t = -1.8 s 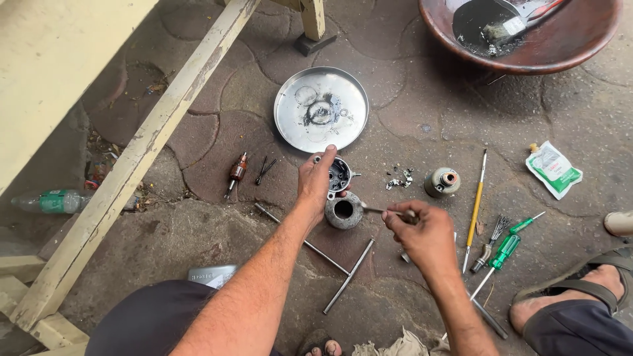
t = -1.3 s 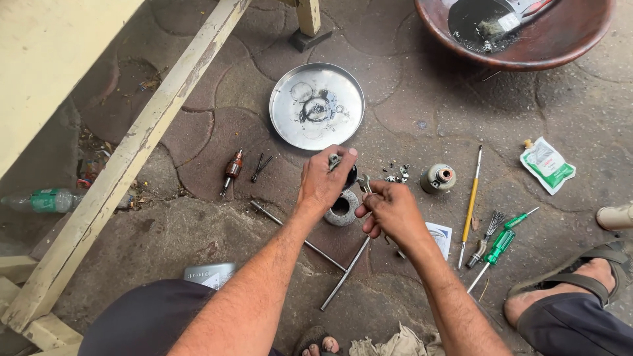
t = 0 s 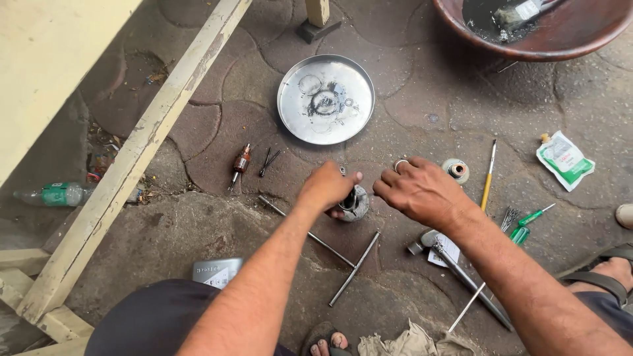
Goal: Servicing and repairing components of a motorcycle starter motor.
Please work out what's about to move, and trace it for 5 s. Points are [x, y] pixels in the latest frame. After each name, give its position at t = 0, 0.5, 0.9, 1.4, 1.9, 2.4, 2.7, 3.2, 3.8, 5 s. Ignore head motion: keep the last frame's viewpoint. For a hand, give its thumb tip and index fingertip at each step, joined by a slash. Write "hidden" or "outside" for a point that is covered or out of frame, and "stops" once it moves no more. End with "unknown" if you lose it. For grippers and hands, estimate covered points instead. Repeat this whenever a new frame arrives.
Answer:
round aluminium motor end cap: [347, 195] [345, 174] [347, 174] [348, 175] [349, 176] [350, 178] [350, 178] [349, 178] [350, 179] [344, 173]
small open-ended steel wrench: [400, 167] [405, 242] [397, 238] stops
white spare parts packet: [444, 251] [444, 251] [444, 251] [444, 251] [444, 251] [444, 251] [444, 251] [444, 251] [444, 251] [467, 233]
left hand: [362, 171]/[350, 188] [353, 172]/[351, 164] [356, 175]/[355, 167] [356, 176]/[355, 166] [356, 178]/[353, 165] [357, 179]/[354, 171] [357, 180]/[354, 171] [357, 179]/[355, 173] [360, 181]/[360, 169] [349, 173]/[346, 162]
right hand: [388, 192]/[387, 187] [403, 217]/[403, 215] [373, 178]/[370, 175] [373, 180]/[369, 182] [373, 181]/[369, 186] [373, 182]/[369, 187] [373, 182]/[368, 189] [371, 181]/[366, 191] [371, 184]/[366, 196] [481, 208]/[472, 201]

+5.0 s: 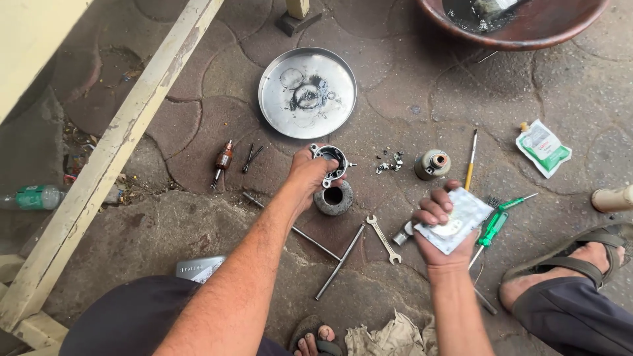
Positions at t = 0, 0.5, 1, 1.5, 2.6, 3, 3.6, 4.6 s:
white spare parts packet: [453, 220] [413, 217] [407, 221] [422, 214] [451, 225] stops
left hand: [335, 162]/[332, 151] [334, 161]/[333, 149] [339, 164]/[335, 149] [339, 167]/[336, 151] [344, 166]/[341, 160] stops
right hand: [467, 195]/[458, 188] [428, 181]/[404, 176] [418, 183]/[388, 183] [433, 180]/[412, 190] [361, 173]/[357, 174] [362, 172]/[359, 170] [359, 179]/[355, 178] [365, 176]/[362, 173]

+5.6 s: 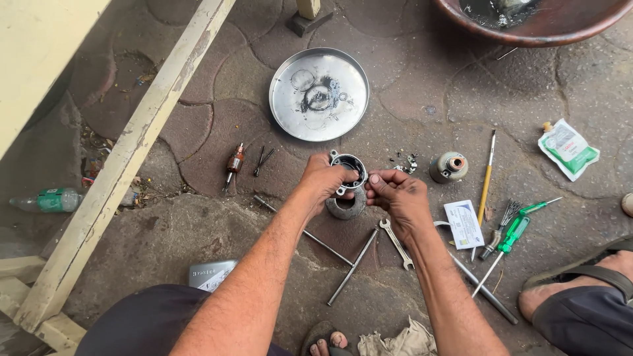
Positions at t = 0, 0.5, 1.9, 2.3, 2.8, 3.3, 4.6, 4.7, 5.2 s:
round aluminium motor end cap: [347, 171] [346, 170] [350, 180] [341, 186] [347, 198] [348, 188] [345, 186] stops
left hand: [353, 175]/[351, 166] [354, 173]/[352, 163] [359, 179]/[354, 175] [354, 180]/[342, 174] [355, 194]/[340, 184] [356, 187]/[342, 173] [352, 188]/[332, 175] stops
right hand: [373, 177]/[370, 176] [375, 178]/[375, 170] [377, 181]/[373, 174] [375, 176]/[370, 172] [377, 190]/[372, 190] [372, 182]/[366, 190] [374, 183]/[368, 191] [373, 184]/[367, 189] [372, 180]/[367, 181]

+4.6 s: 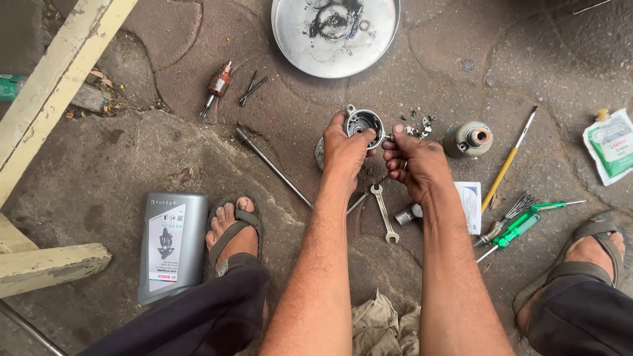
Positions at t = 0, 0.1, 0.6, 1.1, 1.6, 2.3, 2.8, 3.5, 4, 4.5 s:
round aluminium motor end cap: [364, 129] [363, 129] [363, 125] [365, 126] [361, 130] [363, 135] [365, 135] [358, 137] [362, 140] [358, 146]
terminal bolt with carbon brush: [387, 137] [386, 137] [386, 135] [389, 134] [386, 136] [384, 144] [377, 139] [366, 131] hidden hidden
left hand: [371, 133]/[350, 113] [371, 132]/[353, 113] [371, 130]/[350, 109] [372, 130]/[350, 111] [367, 133]/[358, 119] [341, 108]/[358, 114] [340, 108]/[364, 118] [343, 123]/[345, 119] [351, 129]/[350, 123] [358, 131]/[349, 123]
right hand: [399, 132]/[390, 140] [397, 134]/[389, 138] [398, 128]/[391, 128] [399, 127]/[389, 132] [398, 147]/[397, 137] [395, 135]/[384, 149] [390, 136]/[381, 151] [365, 141]/[377, 129] [365, 137]/[372, 126] [366, 139]/[371, 129]

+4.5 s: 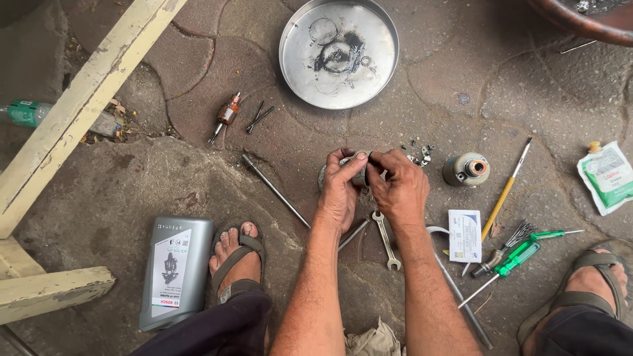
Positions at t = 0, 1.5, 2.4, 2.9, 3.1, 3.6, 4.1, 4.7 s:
round aluminium motor end cap: [360, 172] [350, 166] [352, 166] [348, 174] [345, 176] stops
white spare parts packet: [465, 235] [465, 235] [465, 235] [465, 235] [465, 235] [484, 241] [440, 215] [409, 158]
small slim green screwdriver: [553, 234] [553, 234] [553, 234] [553, 234] [553, 234] [553, 234] [553, 234] [520, 203]
terminal bolt with carbon brush: hidden [407, 145] [412, 112] stops
left hand: [360, 157]/[351, 149] [325, 149]/[345, 149] [328, 147]/[350, 153] [335, 150]/[340, 167] [331, 155]/[334, 160] [331, 144]/[331, 149] [431, 173]/[438, 171] [370, 119]/[405, 127]
right hand: [368, 165]/[372, 155] [420, 142]/[414, 142] [380, 160]/[379, 150] [360, 171]/[361, 161] [358, 172]/[361, 161] [473, 229]/[509, 223] [509, 188]/[508, 187] [528, 179]/[530, 166]

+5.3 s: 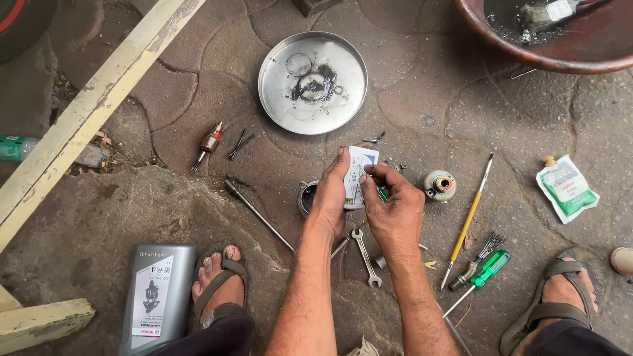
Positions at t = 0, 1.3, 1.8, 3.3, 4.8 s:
white spare parts packet: [360, 177] [365, 178] [358, 171] [355, 204] [347, 177]
small slim green screwdriver: [384, 195] [388, 193] [373, 196] [363, 193] [354, 192]
left hand: [340, 148]/[370, 146] [338, 153]/[368, 147] [335, 156]/[359, 143] [344, 161]/[367, 169] [310, 152]/[338, 156]
right hand: [364, 180]/[370, 168] [368, 177]/[370, 168] [357, 185]/[364, 183] [358, 196]/[357, 180] [356, 194]/[356, 186]

